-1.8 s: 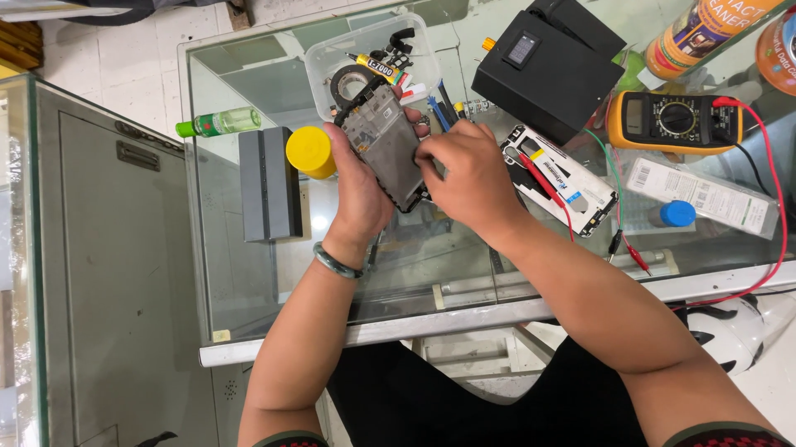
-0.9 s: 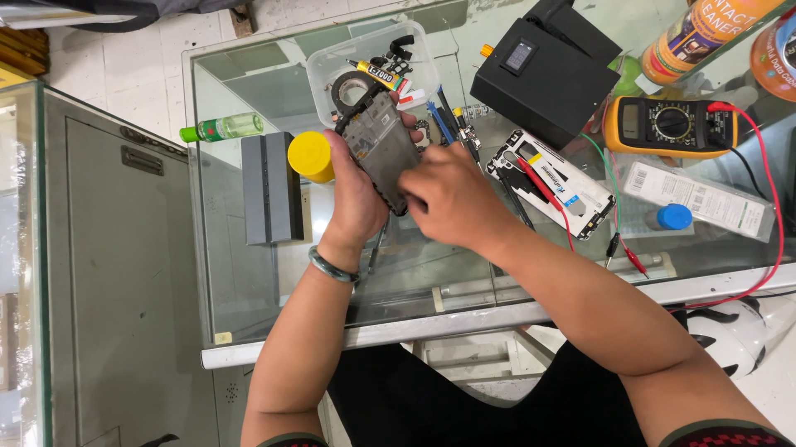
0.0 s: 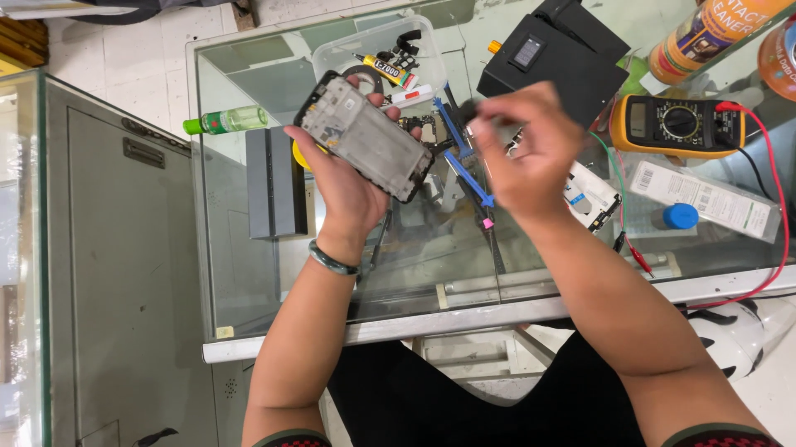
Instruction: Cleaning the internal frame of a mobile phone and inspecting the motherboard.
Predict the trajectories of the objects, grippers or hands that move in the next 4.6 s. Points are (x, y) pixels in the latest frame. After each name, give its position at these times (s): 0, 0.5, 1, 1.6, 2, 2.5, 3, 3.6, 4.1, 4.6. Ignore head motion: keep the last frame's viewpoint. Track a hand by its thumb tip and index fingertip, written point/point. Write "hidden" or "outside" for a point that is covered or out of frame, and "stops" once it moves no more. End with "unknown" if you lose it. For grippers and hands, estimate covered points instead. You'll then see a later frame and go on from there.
phone internal frame with flex cable: (366, 137) (351, 139) (354, 138) (353, 138) (351, 135) (349, 135) (370, 140) (392, 149) (418, 174) (426, 178)
small black cleaning pad: (469, 114) (401, 172) (448, 134) (437, 143) (440, 143) (433, 148) (431, 147) (428, 145) (430, 125) (431, 130)
left hand: (284, 129)/(354, 81) (269, 138)/(328, 88) (264, 136)/(329, 84) (262, 136)/(332, 80) (265, 135)/(334, 80) (265, 134)/(334, 80) (299, 132)/(370, 85) (325, 117)/(403, 88) (359, 110)/(443, 112) (382, 102)/(423, 113)
right hand: (476, 121)/(480, 111) (406, 176)/(399, 180) (454, 144)/(454, 131) (447, 144)/(441, 138) (456, 136)/(444, 141) (448, 146)/(442, 142) (435, 150)/(421, 155) (443, 135)/(428, 140) (449, 127)/(435, 132) (447, 134)/(433, 139)

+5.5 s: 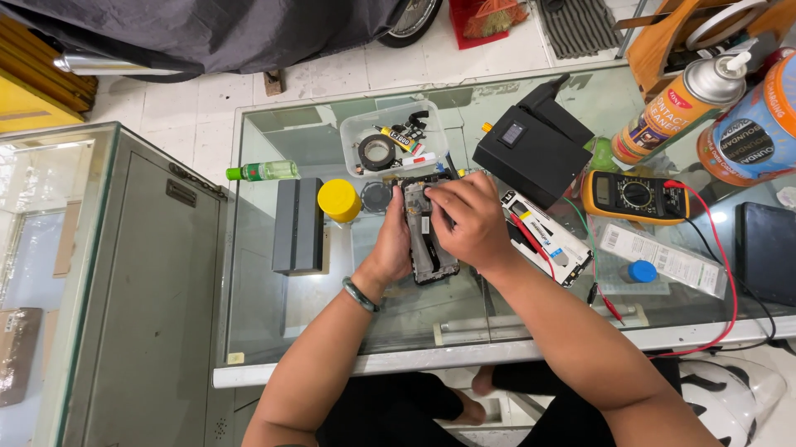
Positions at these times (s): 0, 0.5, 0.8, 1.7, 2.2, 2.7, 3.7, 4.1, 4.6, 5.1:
phone internal frame with flex cable: (429, 228) (429, 227) (430, 231) (415, 219) (362, 192) (350, 187) (347, 192) (348, 190) (348, 188) (381, 198)
phone motherboard: hidden hidden hidden hidden (418, 190) (418, 190) (418, 190) (418, 192) (419, 192) (460, 153)
small black cleaning pad: (442, 181) (446, 177) (439, 175) (421, 196) (455, 193) (438, 218) stops
left hand: (397, 170)/(427, 180) (401, 174)/(425, 178) (403, 174)/(418, 173) (376, 173)/(421, 169) (302, 173)/(361, 139) (291, 177)/(342, 136) (289, 213)/(342, 153) (288, 191)/(349, 144) (289, 183)/(347, 140) (323, 179)/(402, 160)
right hand: (436, 197)/(424, 195) (451, 187)/(446, 185) (445, 184)/(439, 182) (427, 203)/(419, 207) (459, 185)/(454, 185) (439, 214)/(433, 213) (443, 190)/(444, 174) (427, 205)/(438, 180) (434, 194)/(433, 176) (480, 163)/(490, 140)

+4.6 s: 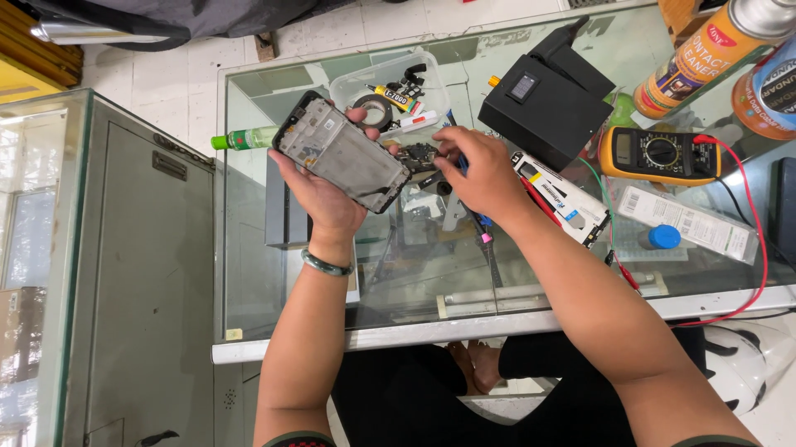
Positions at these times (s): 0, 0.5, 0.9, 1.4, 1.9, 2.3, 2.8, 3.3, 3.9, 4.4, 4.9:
phone internal frame with flex cable: (341, 153) (378, 164) (398, 168) (409, 179) (418, 184) (419, 186) (423, 191) (422, 190) (417, 188) (421, 191) (426, 193)
phone motherboard: (420, 156) (464, 111) (465, 114) (457, 131) (466, 151) (453, 153) (458, 152) (451, 147) (441, 146) (432, 149) (433, 147)
left hand: (276, 149)/(337, 99) (313, 144)/(400, 120) (349, 138)/(422, 133) (366, 139)/(434, 145) (382, 144)/(423, 140) (384, 138)/(422, 131) (394, 139)/(428, 135) (392, 141)/(426, 135) (381, 138)/(424, 133) (386, 137)/(429, 135) (403, 140)/(436, 142)
right hand: (437, 159)/(435, 139) (486, 122)/(498, 96) (475, 134)/(483, 102) (475, 133)/(478, 119) (492, 133)/(488, 130) (467, 141)/(493, 107) (475, 136)/(477, 128) (470, 146)/(470, 126) (470, 152)/(463, 145) (459, 154)/(458, 142) (460, 151)/(459, 141)

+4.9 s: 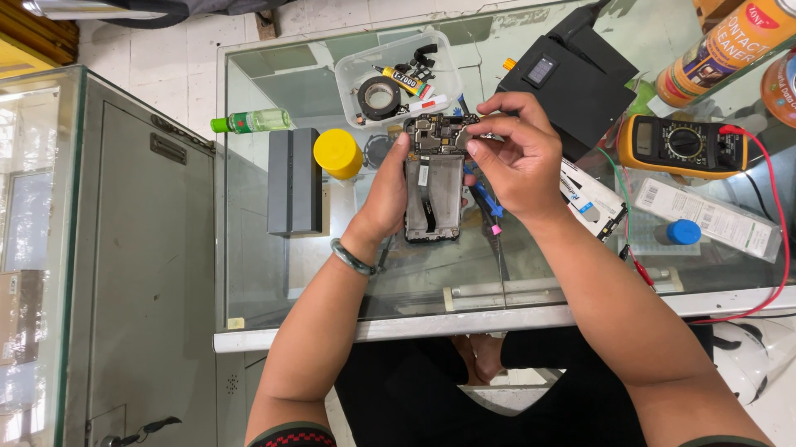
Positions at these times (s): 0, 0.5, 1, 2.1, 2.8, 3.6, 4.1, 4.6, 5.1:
phone internal frame with flex cable: (434, 181) (435, 181) (436, 182) (447, 233) (463, 218) (462, 220) (462, 222) (447, 192) (445, 193)
phone motherboard: (444, 134) (445, 134) (445, 135) (455, 127) (449, 141) (424, 112) (427, 112) (436, 127) (441, 137)
left hand: (412, 126)/(445, 128) (426, 128)/(430, 119) (415, 132)/(432, 123) (417, 192)/(417, 203) (425, 183)/(419, 186) (405, 136)/(400, 120) (411, 138)/(403, 120) (415, 147)/(408, 123) (420, 152)/(417, 130)
right hand: (472, 138)/(471, 127) (472, 139)/(472, 124) (472, 137)/(470, 125) (473, 137)/(479, 120) (470, 145)/(473, 127) (452, 212)/(458, 192) (449, 211)/(447, 206) (443, 172)/(443, 165) (441, 171)/(460, 169)

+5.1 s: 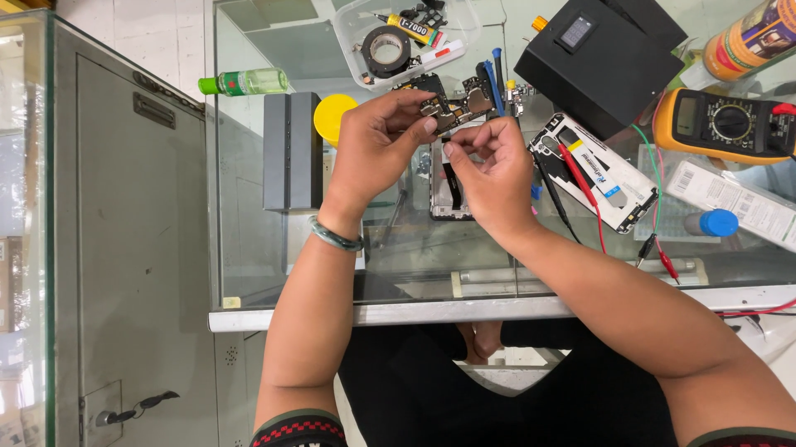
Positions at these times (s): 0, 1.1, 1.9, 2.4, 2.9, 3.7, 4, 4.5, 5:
phone motherboard: (456, 107) (469, 116) (457, 110) (456, 109) (458, 111) (461, 113) (464, 114) (467, 116) (469, 119)
left hand: (432, 123)/(430, 98) (441, 131)/(441, 104) (430, 125)/(429, 101) (430, 125)/(428, 100) (430, 126)/(427, 97) (435, 126)/(435, 99) (438, 127)/(435, 89) (436, 134)/(446, 114) (438, 139)/(448, 117)
right hand: (453, 145)/(474, 144) (455, 141)/(490, 153) (442, 154)/(472, 177) (444, 152)/(477, 157) (450, 147)/(494, 139) (452, 148)/(496, 140) (452, 148)/(498, 140) (451, 140)/(495, 133) (451, 142)/(494, 131)

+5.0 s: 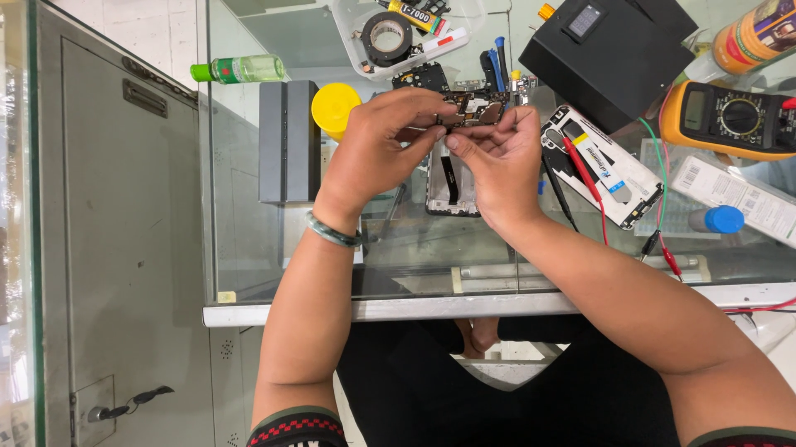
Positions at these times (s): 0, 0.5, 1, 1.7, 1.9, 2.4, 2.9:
left hand: (441, 130)/(452, 107) (441, 137)/(455, 110) (443, 135)/(454, 113) (449, 140)/(456, 114) (446, 141)/(439, 112) (452, 138)/(432, 107) (452, 138)/(437, 106)
right hand: (454, 133)/(498, 122) (475, 120)/(475, 119) (478, 119)/(477, 119) (483, 117)/(483, 115) (484, 117)/(483, 118) (481, 122)/(481, 121) (480, 124)/(478, 124)

